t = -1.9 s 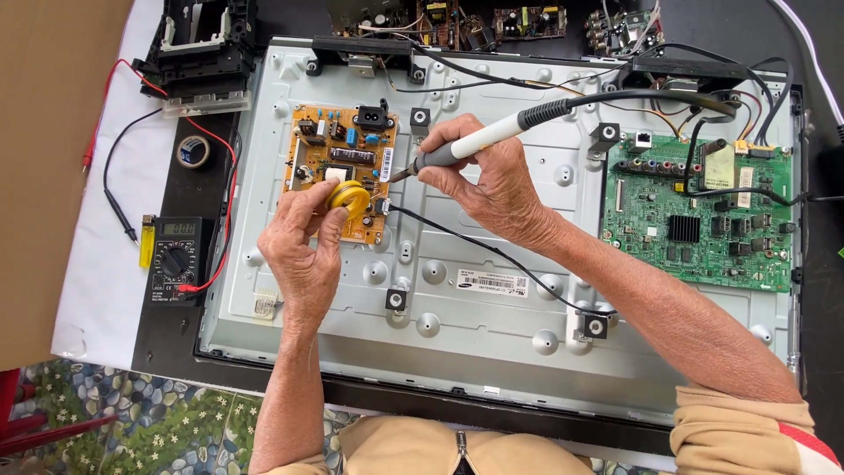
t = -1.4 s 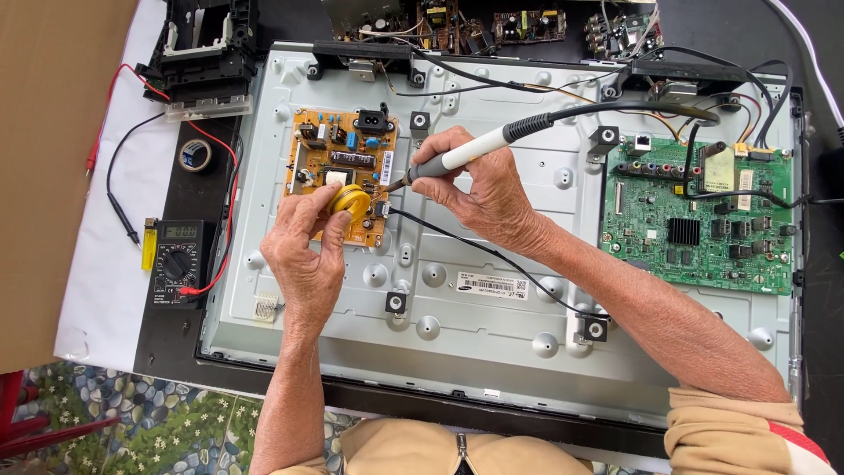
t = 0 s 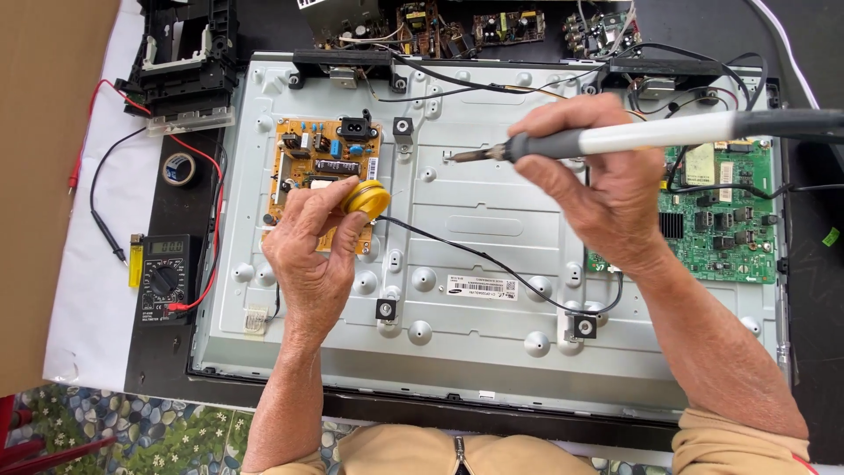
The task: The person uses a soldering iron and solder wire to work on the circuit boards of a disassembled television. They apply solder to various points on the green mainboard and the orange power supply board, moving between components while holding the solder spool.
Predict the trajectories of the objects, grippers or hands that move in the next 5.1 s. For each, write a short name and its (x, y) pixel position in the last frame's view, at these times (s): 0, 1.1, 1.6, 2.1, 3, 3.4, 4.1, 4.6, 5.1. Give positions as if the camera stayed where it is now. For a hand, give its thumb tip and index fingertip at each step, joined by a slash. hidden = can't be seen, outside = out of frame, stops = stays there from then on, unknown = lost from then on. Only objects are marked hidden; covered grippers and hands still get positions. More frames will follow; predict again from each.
white and grey soldering iron: (633, 136) (822, 146) (797, 150) (754, 154) (745, 160) (746, 159) outside (839, 155) outside
yellow solder wire spool: (365, 202) (575, 166) (603, 156) (581, 159) (571, 156) (569, 155) (594, 156) (670, 159) (685, 168)
left hand: (361, 209)/(354, 182) (572, 164)/(587, 146) (598, 155)/(613, 138) (582, 158)/(593, 141) (572, 153)/(584, 130) (572, 155)/(584, 132) (588, 157)/(604, 135) (670, 162)/(684, 145) (685, 172)/(690, 160)
right hand: (523, 160)/(538, 126) (724, 141)/(750, 124) (709, 145)/(731, 127) (677, 151)/(695, 134) (665, 148)/(687, 137) (664, 148)/(688, 138) (756, 145)/(783, 125) (746, 151)/(773, 131) (768, 146)/(805, 130)

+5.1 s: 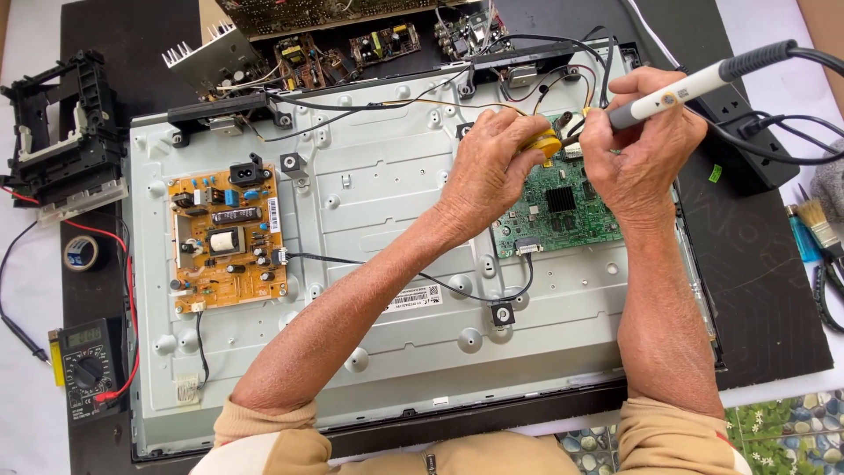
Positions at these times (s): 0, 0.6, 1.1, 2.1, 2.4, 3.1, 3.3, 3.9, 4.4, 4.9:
white and grey soldering iron: (665, 99) (657, 98) (650, 98) (649, 95) (649, 96) (651, 96) (649, 97) (648, 96) (653, 98) (642, 101)
yellow solder wire spool: (543, 144) (540, 136) (539, 135) (539, 135) (538, 135) (538, 135) (538, 135) (538, 135) (533, 137) (522, 140)
left hand: (544, 147)/(545, 136) (539, 143)/(541, 119) (537, 142)/(540, 120) (536, 144)/(537, 118) (536, 144)/(537, 118) (535, 145)/(538, 119) (535, 145)/(538, 119) (535, 145)/(538, 119) (532, 146)/(533, 119) (521, 148)/(522, 124)
right hand: (597, 110)/(619, 91) (591, 108)/(610, 93) (587, 110)/(606, 95) (589, 109)/(606, 91) (590, 110)/(605, 93) (589, 110)/(607, 92) (590, 112)/(605, 92) (588, 112)/(604, 92) (586, 111)/(602, 98) (578, 114)/(594, 99)

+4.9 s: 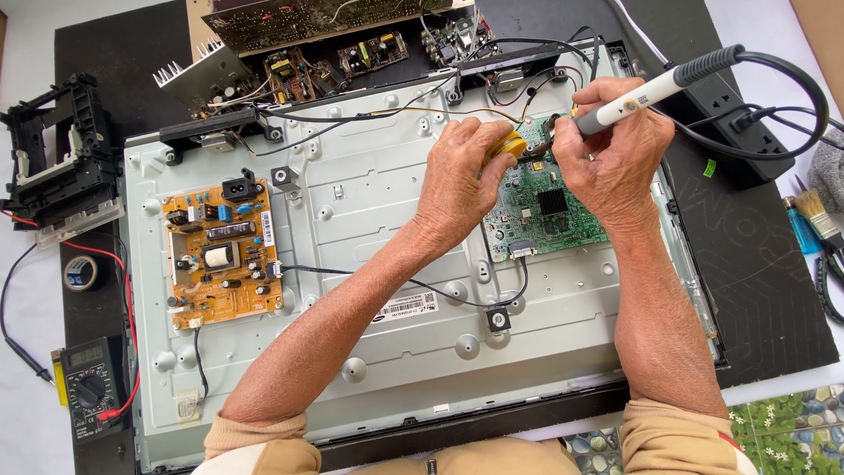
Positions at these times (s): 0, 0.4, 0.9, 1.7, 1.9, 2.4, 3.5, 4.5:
white and grey soldering iron: (626, 104) (624, 105) (623, 104) (617, 111) (616, 113) (613, 114) (609, 121) (599, 125)
yellow solder wire spool: (510, 146) (509, 145) (508, 144) (492, 144) (492, 144) (491, 143) (482, 142) (479, 142)
left hand: (510, 155)/(509, 131) (509, 153)/(508, 128) (508, 154)/(508, 128) (495, 153)/(494, 129) (494, 153)/(494, 129) (495, 154)/(493, 129) (491, 148)/(489, 125) (487, 149)/(485, 126)
right hand: (564, 120)/(579, 104) (564, 120)/(577, 104) (561, 122)/(575, 105) (557, 128)/(569, 107) (553, 129)/(565, 109) (553, 129)/(563, 110) (539, 128)/(558, 116) (534, 130)/(553, 119)

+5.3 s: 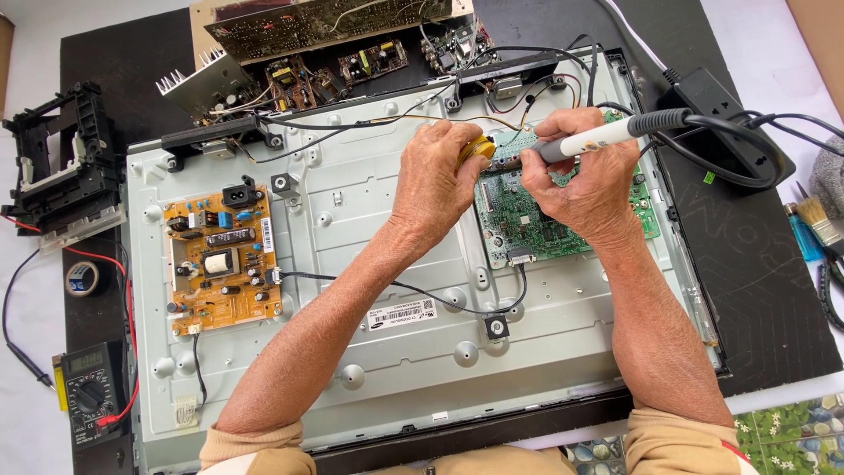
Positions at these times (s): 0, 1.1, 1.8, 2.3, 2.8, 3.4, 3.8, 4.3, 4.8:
white and grey soldering iron: (587, 140) (581, 148) (574, 157) (575, 158) (574, 159) (578, 167) stops
yellow solder wire spool: (477, 149) (465, 150) (466, 148) (467, 160) (460, 170) (459, 182) (462, 186) (458, 180) (457, 177)
left hand: (486, 156)/(482, 134) (472, 154)/(471, 135) (469, 156)/(466, 143) (460, 172)/(462, 153) (463, 188)/(457, 159) (467, 191)/(458, 165) (472, 194)/(462, 167) (467, 186)/(457, 160) (465, 183)/(455, 156)
right hand: (527, 146)/(544, 134) (517, 153)/(534, 140) (511, 160)/(528, 151) (510, 161)/(527, 154) (509, 162)/(525, 157) stops

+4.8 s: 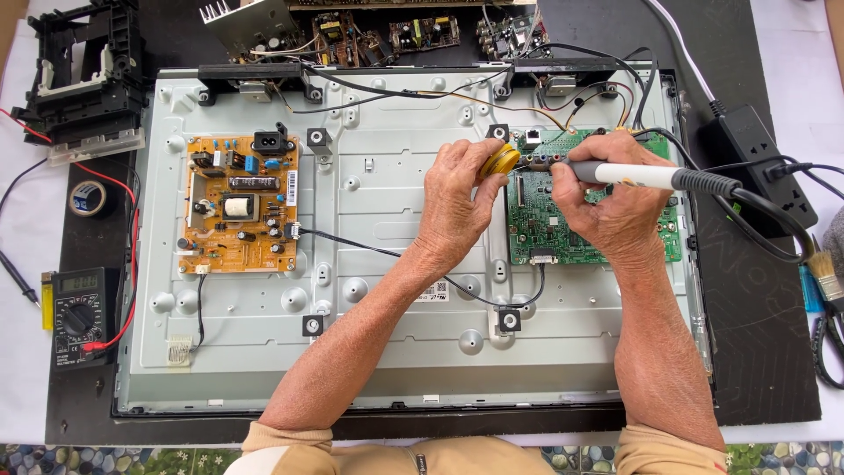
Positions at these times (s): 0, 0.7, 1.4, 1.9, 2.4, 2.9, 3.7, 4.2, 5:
white and grey soldering iron: (625, 174) (628, 174) (626, 174) (625, 176) (626, 177) (628, 175) (682, 153) (652, 155) (644, 157)
yellow solder wire spool: (500, 162) (500, 162) (498, 164) (499, 164) (497, 164) (496, 163) (513, 172) (524, 185) (528, 183)
left hand: (506, 169)/(503, 140) (506, 172)/(503, 142) (504, 173)/(501, 143) (503, 173)/(499, 144) (502, 173)/(497, 144) (502, 173)/(497, 142) (515, 185)/(516, 152) (524, 197)/(529, 167) (529, 195)/(534, 164)
right hand: (556, 157)/(573, 155) (557, 155)/(575, 153) (558, 155)/(574, 154) (558, 156)/(574, 156) (559, 157)/(575, 157) (559, 154)/(576, 154) (615, 149)/(619, 150) (585, 148)/(599, 153) (584, 148)/(597, 156)

